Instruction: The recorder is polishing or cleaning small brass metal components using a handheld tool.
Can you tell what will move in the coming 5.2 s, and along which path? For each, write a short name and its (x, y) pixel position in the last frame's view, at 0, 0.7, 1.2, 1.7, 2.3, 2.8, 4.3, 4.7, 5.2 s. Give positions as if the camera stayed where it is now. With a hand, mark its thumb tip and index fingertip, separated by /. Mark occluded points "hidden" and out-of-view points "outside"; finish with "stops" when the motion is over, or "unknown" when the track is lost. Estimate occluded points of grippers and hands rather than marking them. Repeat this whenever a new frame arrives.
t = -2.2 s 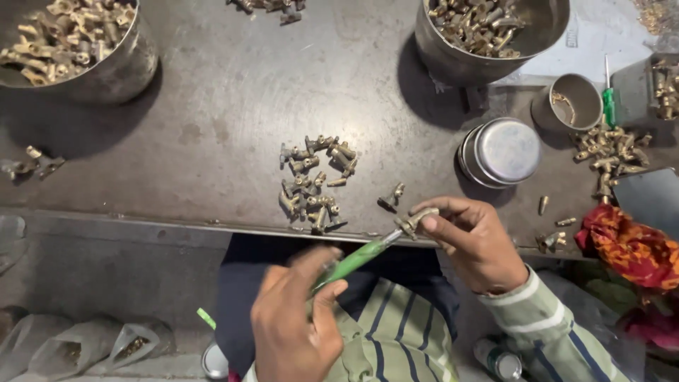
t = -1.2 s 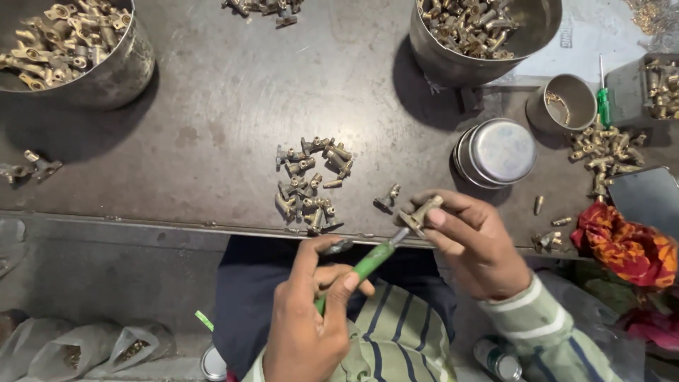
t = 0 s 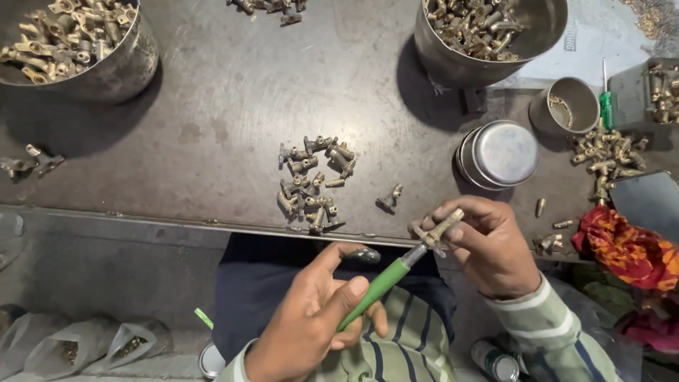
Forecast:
green-handled tool: (382, 283) (396, 216) (307, 248) (281, 255) (341, 253) (357, 250) (335, 280) (381, 275) (452, 310)
brass valve body: (438, 230) (460, 180) hidden hidden hidden hidden hidden hidden hidden
brass valve body: (390, 199) (390, 199) (390, 199) (390, 199) (390, 199) (390, 199) (379, 244) hidden hidden
small tapered brass plug: (334, 184) (334, 184) (334, 184) (334, 184) (411, 187) (393, 227) hidden (411, 216) (392, 233)
left hand: (365, 282)/(375, 255) (375, 247)/(376, 197) (299, 264)/(281, 231) (275, 269)/(252, 241) (329, 265)/(308, 234) (323, 282)/(339, 248) (324, 289)/(316, 261) (368, 287)/(341, 238) (329, 278)/(373, 225)
right hand: (454, 230)/(442, 215) (475, 186)/(448, 193) (384, 202)/(381, 187) (357, 192)/(347, 175) (422, 192)/(410, 182) (403, 210)/(417, 231) (391, 238)/(381, 224) (397, 261)/(375, 245) (426, 270)/(403, 241)

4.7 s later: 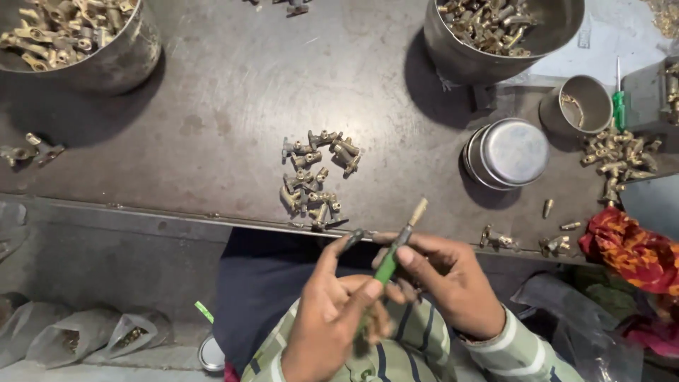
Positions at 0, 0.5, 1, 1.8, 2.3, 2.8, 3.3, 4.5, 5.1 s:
green-handled tool: (385, 270) (457, 307) (456, 305) (368, 252) (367, 246) (361, 254) (375, 264) (373, 247) (398, 193)
brass valve body: hidden hidden hidden (447, 201) (443, 206) (421, 216) (429, 219) (426, 219) (461, 160)
small tapered brass plug: (418, 211) (398, 228) (402, 235) (423, 216) (425, 211) hidden hidden hidden hidden
left hand: (373, 281)/(346, 231) (334, 271)/(380, 218) (342, 250)/(389, 222) (344, 269)/(332, 249) (356, 268)/(359, 259) (328, 268)/(338, 247) (349, 278)/(344, 248) (333, 273)/(344, 250) (376, 229)/(378, 176)
right hand: (403, 256)/(380, 240) (432, 266)/(409, 236) (438, 262)/(406, 239) (472, 188)/(450, 179) (464, 187)/(440, 188) (429, 222)/(415, 201) (446, 213)/(433, 201) (436, 220)/(423, 212) (452, 193)/(433, 191)

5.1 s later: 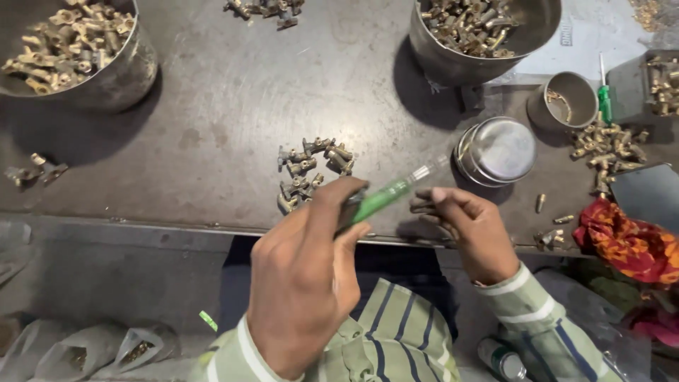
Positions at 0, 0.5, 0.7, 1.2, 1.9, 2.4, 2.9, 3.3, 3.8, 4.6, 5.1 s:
green-handled tool: (380, 201) (291, 249) (279, 256) (350, 246) (316, 289) (307, 303) (283, 279) (347, 271) (444, 306) (451, 307) (339, 257)
brass valve body: (339, 162) (339, 162) (331, 161) (388, 209) (329, 241) (299, 262) (303, 244) hidden hidden hidden (403, 236)
small tapered brass plug: hidden hidden hidden hidden hidden hidden hidden (372, 224) (393, 227) (390, 236) (391, 201)
left hand: (361, 237)/(359, 185) (285, 264)/(262, 233) (271, 269)/(245, 241) (338, 266)/(325, 236) (299, 303)/(285, 277) (294, 310)/(294, 287) (279, 290)/(258, 263) (337, 282)/(308, 237) (359, 293)/(342, 227) (358, 298)/(375, 238) (321, 271)/(306, 241)
right hand: (441, 196)/(423, 195) (369, 199)/(344, 178) (355, 184)/(337, 171) (406, 223)/(404, 211) (354, 266)/(353, 249) (341, 276)/(339, 264) (357, 222)/(349, 202) (401, 229)/(382, 230) (425, 268)/(410, 237) (434, 264)/(398, 249) (422, 218)/(399, 204)

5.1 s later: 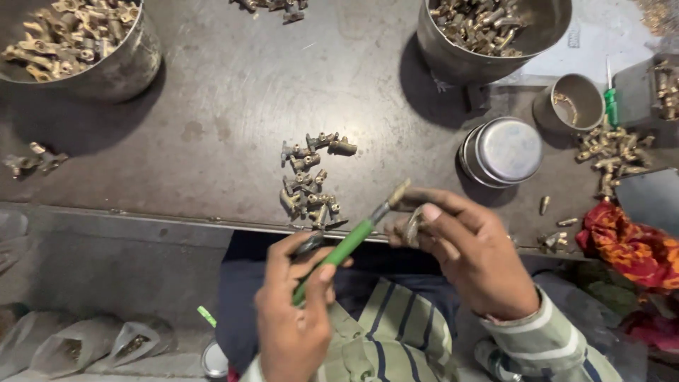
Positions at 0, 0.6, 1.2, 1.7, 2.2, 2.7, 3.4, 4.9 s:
green-handled tool: (345, 248) (356, 260) (365, 268) (372, 258) (368, 266) (366, 277) (372, 266) (328, 223)
brass valve body: (415, 226) (424, 221) (418, 226) (427, 217) (434, 222) (426, 237) (417, 229) hidden
left hand: (327, 262)/(311, 232) (333, 274)/(322, 237) (337, 284)/(326, 246) (354, 282)/(351, 245) (356, 272)/(343, 235) (344, 284)/(331, 251) (354, 271)/(352, 236) (334, 248)/(291, 200)
right hand: (430, 211)/(406, 197) (445, 219)/(421, 198) (430, 224)/(419, 210) (442, 212)/(432, 202) (448, 223)/(433, 204) (438, 241)/(430, 222) (430, 227)/(417, 215) (422, 170)/(416, 164)

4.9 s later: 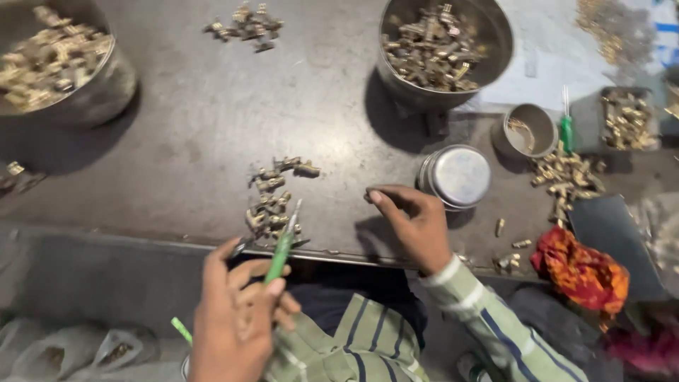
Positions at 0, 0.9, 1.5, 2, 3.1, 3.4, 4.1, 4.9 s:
green-handled tool: (280, 255) (261, 257) (238, 308) (268, 287) (399, 334) (398, 329) (277, 262) (289, 283)
brass valve body: (307, 169) (316, 217) (291, 268) (311, 248) hidden hidden (345, 234) (355, 244)
small tapered brass plug: hidden hidden hidden hidden (341, 254) (338, 246) (325, 201) hidden
left hand: (283, 279)/(246, 233) (248, 272)/(239, 233) (232, 323)/(234, 269) (257, 304)/(251, 275) (297, 304)/(313, 248) (274, 298)/(303, 245) (262, 280)/(247, 247) (253, 307)/(259, 265)
right hand: (377, 198)/(373, 191) (329, 222)/(322, 208) (303, 281)/(292, 247) (309, 250)/(310, 233) (366, 288)/(350, 257) (366, 284)/(349, 253) (362, 218)/(344, 205) (370, 237)/(359, 218)

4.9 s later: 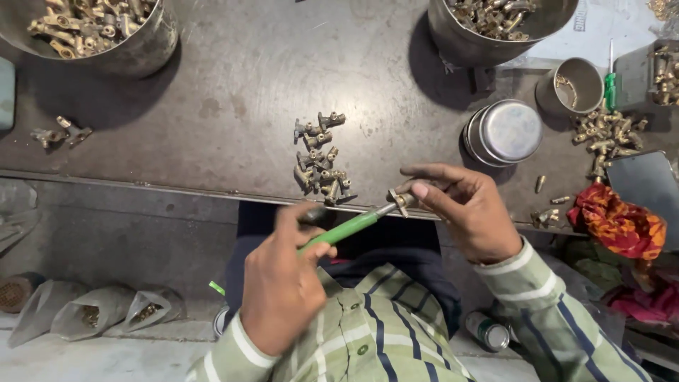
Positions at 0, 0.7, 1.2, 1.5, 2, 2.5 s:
green-handled tool: (346, 229) (351, 221) (369, 235) (365, 231) (357, 218) (400, 169)
brass valve body: (404, 196) (406, 187) (420, 190) (440, 175) (414, 189) hidden
left hand: (308, 252)/(319, 209) (314, 242)/(335, 214) (348, 247)/(349, 222) (344, 238)/(340, 210) (332, 241)/(326, 215) (376, 174)/(363, 136)
right hand: (420, 190)/(406, 172) (418, 189)/(409, 185) (435, 183)/(422, 178) (465, 169)/(452, 180) (430, 183)/(418, 178) (462, 171)/(442, 169)

